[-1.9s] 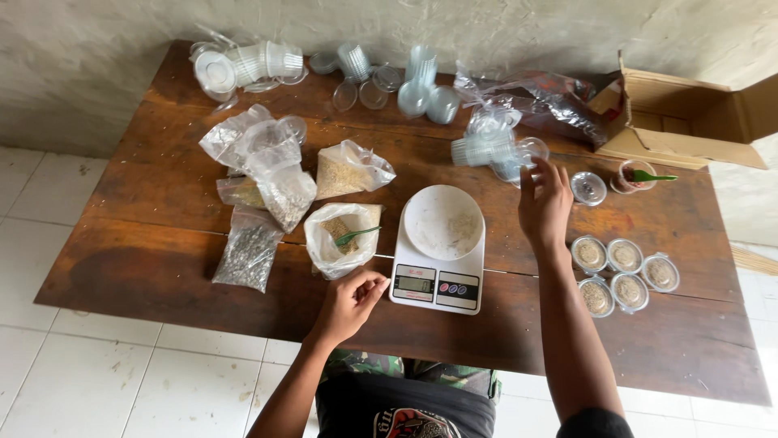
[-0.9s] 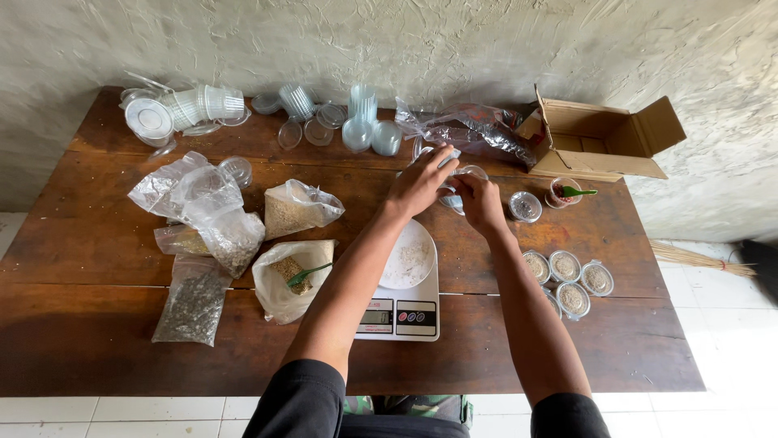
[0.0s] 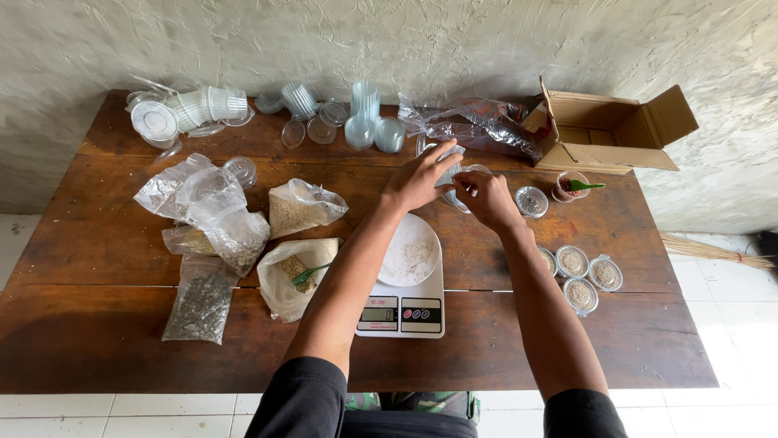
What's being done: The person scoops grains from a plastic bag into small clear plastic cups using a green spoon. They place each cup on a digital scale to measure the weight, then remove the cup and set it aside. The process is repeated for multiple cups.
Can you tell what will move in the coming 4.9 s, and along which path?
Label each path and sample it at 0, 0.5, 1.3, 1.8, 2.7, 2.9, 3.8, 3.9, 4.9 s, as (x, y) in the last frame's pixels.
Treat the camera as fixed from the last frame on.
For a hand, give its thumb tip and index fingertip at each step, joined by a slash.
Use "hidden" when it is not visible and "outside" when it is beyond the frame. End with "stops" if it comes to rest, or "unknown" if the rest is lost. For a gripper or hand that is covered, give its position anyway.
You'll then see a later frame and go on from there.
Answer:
small clear plastic cup with hinged lid: (468, 183) (463, 179) (455, 171) (406, 254) (401, 265) (394, 258) hidden hidden hidden
stack of clear plastic cups: (447, 170) (449, 170) (433, 174) (425, 176) stops
left hand: (447, 188)/(462, 162) (453, 188)/(467, 155) (459, 197)/(462, 134) (417, 277)/(400, 229) (419, 302)/(391, 250) (390, 260)/(364, 232) (372, 261)/(350, 234) (372, 263)/(353, 239) (367, 271)/(369, 273)
right hand: (453, 183)/(455, 179) (458, 187)/(464, 180) (461, 189)/(457, 191) (414, 278)/(435, 245) (413, 264)/(411, 255) (418, 253)/(409, 248) (310, 262)/(304, 251) (321, 268)/(320, 253) (319, 243)/(323, 249)

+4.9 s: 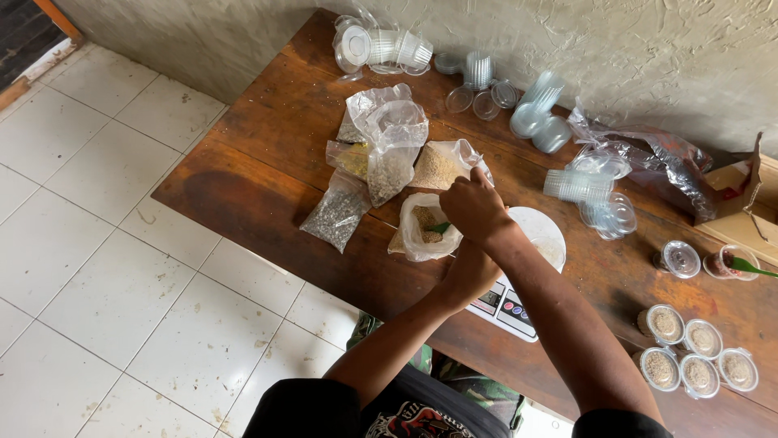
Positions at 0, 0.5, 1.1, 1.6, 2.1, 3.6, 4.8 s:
green plastic spoon: (439, 227) (442, 227) (461, 207) (462, 205) (467, 200) (552, 240) (560, 240)
left hand: (498, 249)/(500, 251) (505, 244)/(503, 236) (507, 236)/(510, 210) (506, 235)/(509, 205) (508, 235)/(511, 198) (508, 225)/(517, 193) (513, 220)/(514, 191)
right hand: (458, 206)/(461, 212) (455, 214)/(459, 222) (473, 195)/(471, 197) (474, 192)/(469, 192) (484, 190)/(479, 188) (567, 239)/(565, 238) (588, 238)/(587, 250)

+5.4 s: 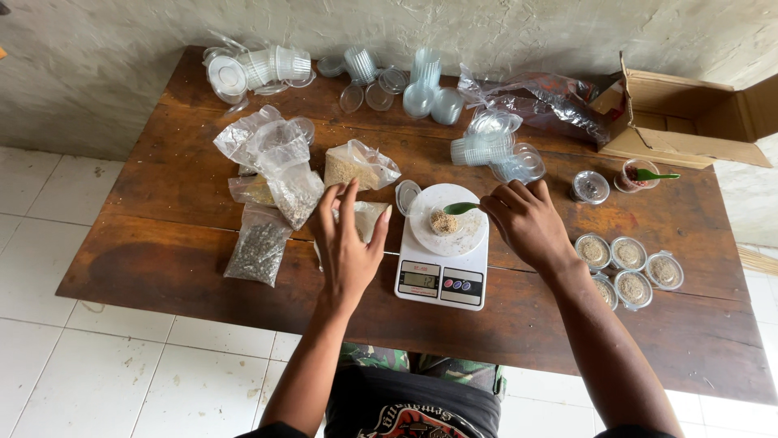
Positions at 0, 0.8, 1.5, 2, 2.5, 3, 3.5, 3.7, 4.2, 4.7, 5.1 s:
green plastic spoon: (464, 207) (426, 207) (345, 215) (348, 231) (352, 234) (359, 231) (362, 231) (363, 231) (366, 230) (393, 215) (461, 202)
open white plastic bag of grains: (360, 226) (347, 233) (338, 234) (342, 236) stops
left hand: (385, 215)/(357, 182) (340, 249)/(298, 217) (360, 278)/(290, 215) (343, 264)/(335, 253) (351, 269)/(332, 254) (353, 265)/(329, 253) (356, 269)/(318, 228) (357, 270)/(318, 226) (361, 270)/(317, 221) (365, 271)/(312, 216) (370, 270)/(308, 219)
right hand: (484, 203)/(489, 210) (454, 214)/(453, 215) (357, 226)/(359, 224) (360, 233)/(361, 240) (364, 235)/(362, 233) (372, 228)/(373, 231) (375, 228)/(376, 238) (376, 230)/(378, 239) (378, 228)/(382, 238) (414, 215)/(413, 224) (485, 208)/(479, 217)

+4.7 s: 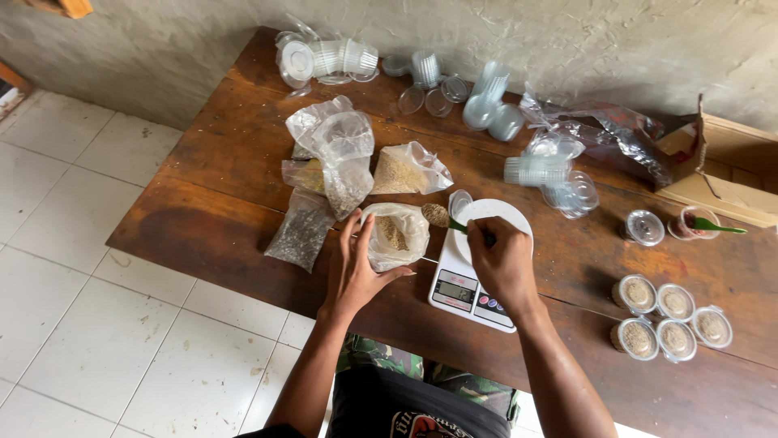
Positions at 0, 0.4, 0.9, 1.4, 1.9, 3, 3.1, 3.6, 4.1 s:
green plastic spoon: (451, 223) (521, 222) (515, 240) (513, 230) (522, 226) (397, 238) (397, 240) (402, 237) (409, 231)
left hand: (412, 273)/(372, 211) (416, 273)/(368, 213) (413, 272)/(367, 214) (414, 272)/(367, 213) (414, 271)/(367, 212) (402, 273)/(358, 207) stops
right hand: (473, 227)/(469, 236) (546, 232)/(537, 240) (540, 244)/(533, 250) (535, 237)/(535, 241) (537, 236)/(539, 244) (410, 240)/(416, 246) (410, 243)/(413, 245) (417, 236)/(415, 242) (424, 229)/(422, 234)

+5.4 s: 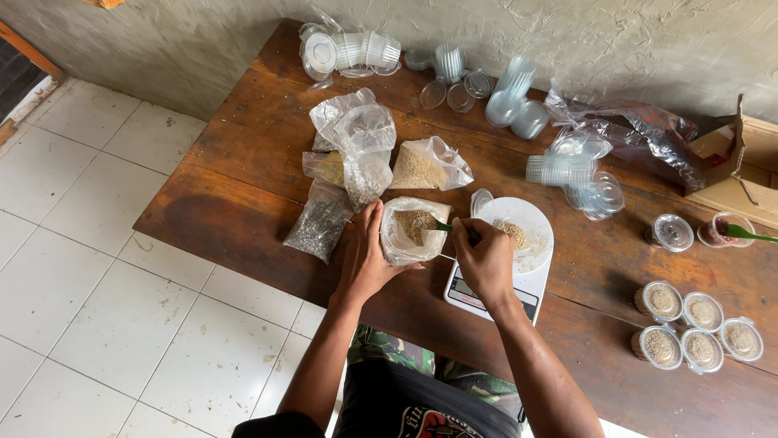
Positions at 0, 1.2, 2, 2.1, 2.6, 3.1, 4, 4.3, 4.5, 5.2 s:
green plastic spoon: (439, 225) (549, 231) (539, 238) (541, 236) (541, 228) (552, 219) (426, 215) (420, 219) (411, 224) (427, 225)
right hand: (459, 224)/(453, 232) (580, 238)/(570, 240) (563, 239)/(557, 241) (563, 240)/(560, 240) (560, 238)/(557, 242) (577, 229)/(573, 230) (442, 228)/(436, 224) (432, 234)/(427, 230) (422, 232)/(422, 231) (440, 230)/(438, 229)

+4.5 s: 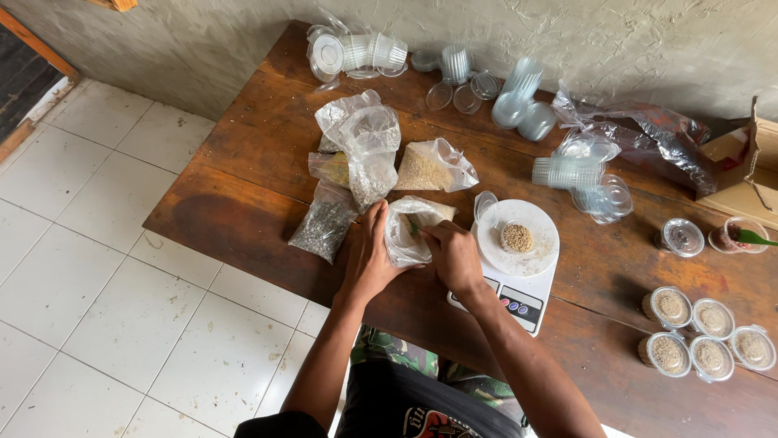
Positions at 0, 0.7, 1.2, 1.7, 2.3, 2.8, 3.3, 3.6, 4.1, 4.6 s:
green plastic spoon: (415, 224) (431, 225) (435, 226) (437, 227) (487, 220) (553, 233) (543, 241) (540, 239) (544, 229) (545, 229)
right hand: (425, 231)/(425, 231) (443, 229)/(441, 228) (448, 230)/(445, 228) (451, 229)/(446, 230) (505, 224)/(501, 229) (577, 237)/(570, 241) (569, 245)/(566, 244) stops

